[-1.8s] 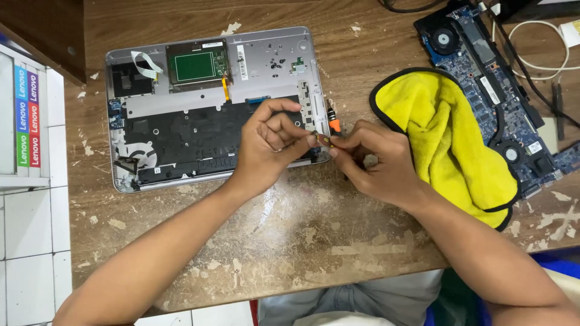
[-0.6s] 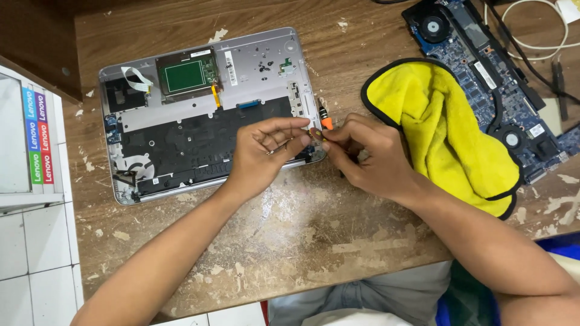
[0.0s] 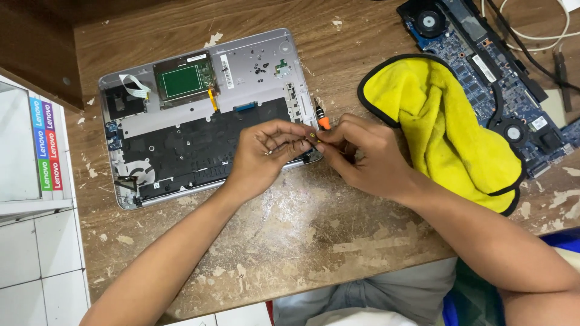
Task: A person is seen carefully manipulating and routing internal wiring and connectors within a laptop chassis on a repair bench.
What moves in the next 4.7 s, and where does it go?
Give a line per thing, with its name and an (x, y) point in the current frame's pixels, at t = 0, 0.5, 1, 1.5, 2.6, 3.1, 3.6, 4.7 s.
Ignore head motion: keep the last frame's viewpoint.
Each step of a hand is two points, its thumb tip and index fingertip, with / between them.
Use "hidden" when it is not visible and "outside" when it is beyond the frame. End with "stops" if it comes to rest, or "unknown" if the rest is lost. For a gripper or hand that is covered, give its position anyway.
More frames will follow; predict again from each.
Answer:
small yellow-handled brush: (317, 141) (317, 138) (322, 134) (317, 143) (315, 147) (312, 150) (322, 136) (329, 133)
short black cable with metal connector: (311, 144) (315, 150) (313, 149) (312, 153) (313, 156) (316, 163) (317, 158) (315, 143)
left hand: (309, 144)/(307, 128) (308, 151)/(303, 142) (309, 150)/(292, 115) (309, 152)/(293, 104) (308, 150)/(287, 101) (312, 163)/(293, 108) (313, 160)/(291, 103) (307, 148)/(289, 105)
right hand: (319, 143)/(319, 140) (317, 144)/(319, 140) (325, 139)/(327, 140) (315, 148)/(319, 148) (318, 149)/(318, 148) (312, 151)/(316, 151) (324, 138)/(325, 141) (331, 135)/(332, 132)

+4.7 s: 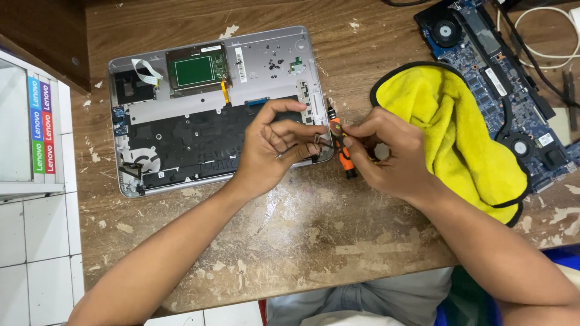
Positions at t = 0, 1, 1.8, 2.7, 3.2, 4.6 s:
small yellow-handled brush: (343, 133) (324, 147) (329, 143) (330, 139) (336, 135) (339, 137)
short black cable with metal connector: (327, 143) (323, 154) (320, 146) (325, 149) (322, 138) (322, 136)
left hand: (318, 147)/(304, 102) (327, 162)/(309, 96) (316, 142)/(302, 90) (320, 154)/(301, 86) (319, 152)/(298, 87) (318, 144)/(293, 83)
right hand: (344, 135)/(346, 132) (326, 152)/(330, 152) (331, 148)/(336, 150) (334, 143)/(335, 144) (340, 136)/(341, 140) (337, 138)/(337, 137)

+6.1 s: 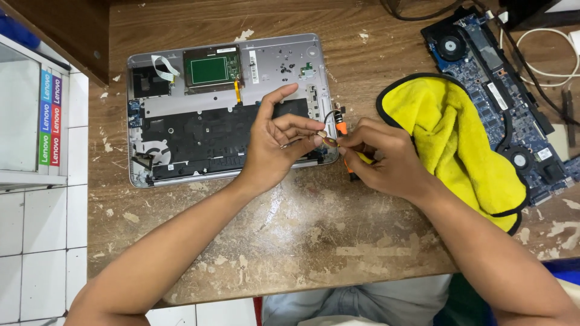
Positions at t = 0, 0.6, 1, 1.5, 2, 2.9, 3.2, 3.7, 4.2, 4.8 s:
short black cable with metal connector: (326, 122) (326, 129) (323, 130) (319, 128) (321, 133) (325, 142) (322, 137) (324, 140) stops
left hand: (321, 140)/(294, 85) (322, 147)/(294, 86) (319, 148)/(294, 85) (315, 143)/(295, 84) (319, 151)/(302, 87) (323, 159)/(308, 90) (320, 152)/(302, 86) (321, 157)/(305, 88) (324, 164)/(312, 92) (322, 158)/(307, 88)

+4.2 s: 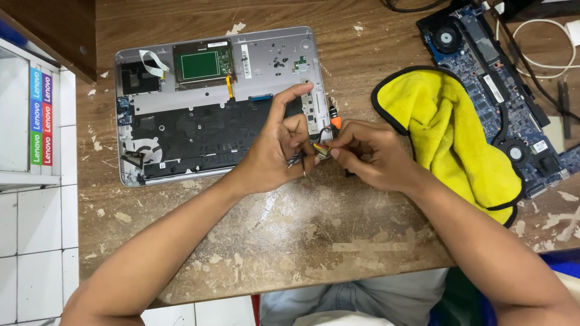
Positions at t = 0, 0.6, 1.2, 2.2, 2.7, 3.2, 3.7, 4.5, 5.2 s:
small yellow-handled brush: (331, 151) (342, 144) (332, 149) (344, 141) (326, 134) (322, 137) (320, 138) (316, 136) (344, 142)
short black cable with metal connector: (321, 139) (319, 136) (319, 138) (315, 131) (315, 129) (313, 128) (310, 127) (311, 128) (320, 132)
left hand: (318, 160)/(305, 86) (317, 154)/(300, 82) (317, 155)/(301, 81) (311, 148)/(297, 83) (312, 145)/(297, 84) (309, 145)/(295, 86) (306, 138)/(292, 87) (311, 144)/(299, 93) (317, 149)/(311, 107)
right hand: (330, 151)/(329, 153) (345, 143)/(343, 144) (331, 149)/(331, 149) (336, 139)/(341, 142) (334, 137)/(329, 143) (330, 142)/(326, 146) (331, 142)/(326, 148) (325, 137)/(326, 148) (325, 142)/(331, 127)

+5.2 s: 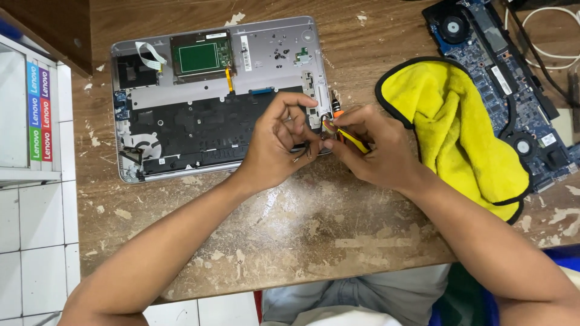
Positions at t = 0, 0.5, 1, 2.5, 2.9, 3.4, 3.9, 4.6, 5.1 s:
small yellow-handled brush: (348, 137) (355, 131) (351, 125) (348, 123) (346, 140) (351, 138) (339, 133) (349, 126) (347, 143)
left hand: (320, 143)/(314, 100) (328, 140)/(327, 106) (327, 136)/(326, 127) (322, 135)/(322, 134) (323, 139)/(323, 139) (316, 129)/(313, 131) (320, 128)/(327, 121) (322, 129)/(325, 119) (323, 135)/(324, 128)
right hand: (328, 136)/(334, 121) (336, 135)/(345, 113) (343, 130)/(346, 114) (349, 122)/(348, 121) (338, 134)/(335, 137) (343, 131)/(341, 133) (338, 129)/(337, 135) (347, 125)/(348, 122) (337, 136)/(338, 141)

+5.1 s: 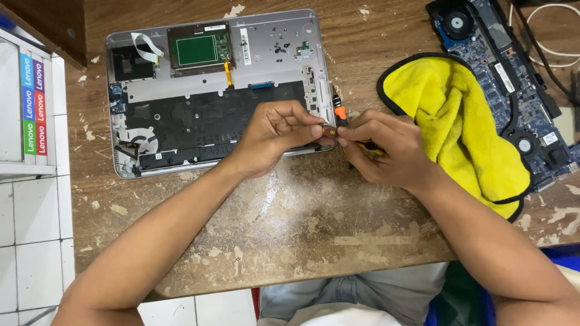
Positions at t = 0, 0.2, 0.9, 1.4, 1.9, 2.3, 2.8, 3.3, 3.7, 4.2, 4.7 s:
small yellow-handled brush: (349, 139) (350, 136) (346, 137) (351, 133) (361, 149) (359, 154) (357, 151) (337, 126) stops
short black cable with metal connector: (327, 130) (332, 137) (333, 139) (336, 139) (336, 132) (333, 130) (331, 128) (330, 131) (334, 136) stops
left hand: (324, 131)/(325, 124) (323, 133)/(327, 129) (326, 138)/(329, 128) (324, 132)/(299, 112) (321, 129)/(291, 107) (325, 132)/(297, 103) (327, 130)/(294, 96) (327, 131)/(303, 91) (327, 134)/(310, 94) (326, 139)/(317, 99) (326, 141)/(319, 98)
right hand: (339, 132)/(339, 137) (342, 130)/(341, 135) (337, 131)/(336, 133) (340, 128)/(342, 131) (344, 127)/(348, 127) (341, 128)/(340, 129) (341, 125)/(340, 130) (338, 128)/(339, 131) (342, 127)/(338, 125) (346, 127)/(341, 132) (352, 123)/(347, 134)

